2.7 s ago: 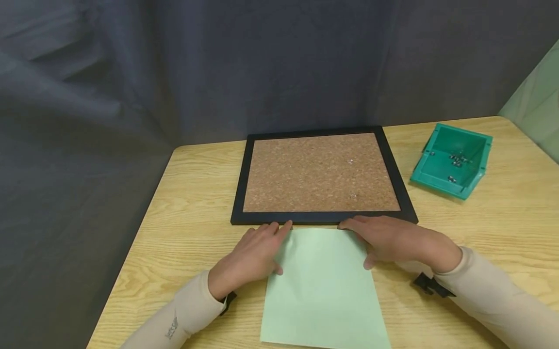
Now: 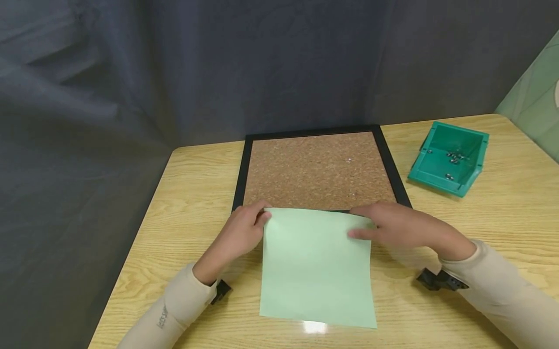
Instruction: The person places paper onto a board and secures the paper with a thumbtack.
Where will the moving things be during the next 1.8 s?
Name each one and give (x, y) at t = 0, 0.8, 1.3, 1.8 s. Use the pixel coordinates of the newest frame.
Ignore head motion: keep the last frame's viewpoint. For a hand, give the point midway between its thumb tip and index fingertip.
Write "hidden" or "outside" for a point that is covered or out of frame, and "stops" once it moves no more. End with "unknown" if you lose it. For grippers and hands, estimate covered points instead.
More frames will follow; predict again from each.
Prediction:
light green paper sheet: (318, 265) (313, 234) (309, 229) (309, 226)
left hand: (278, 215) (265, 199) (260, 196) (257, 185)
right hand: (352, 227) (351, 227) (352, 232) (366, 230)

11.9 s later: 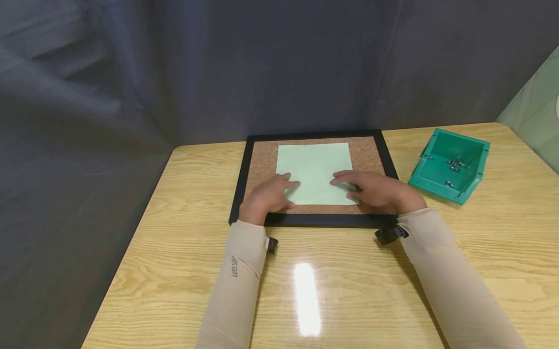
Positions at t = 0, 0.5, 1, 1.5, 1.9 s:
left hand: (304, 194) (291, 191) (299, 193) (307, 202) (317, 219)
right hand: (346, 190) (347, 189) (340, 192) (332, 201) (333, 217)

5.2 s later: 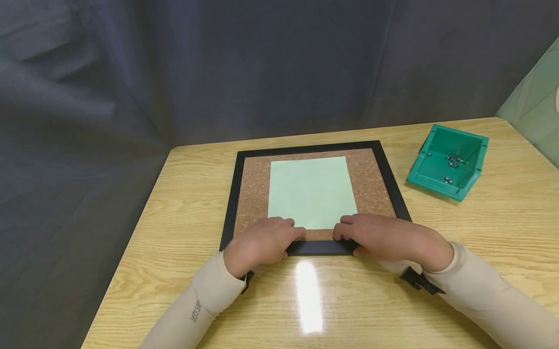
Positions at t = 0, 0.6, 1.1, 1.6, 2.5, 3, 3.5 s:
left hand: (299, 250) (291, 204) (293, 197) (293, 197) unknown
right hand: (352, 249) (351, 250) (352, 250) (352, 250) (351, 248) (378, 197) (417, 171)

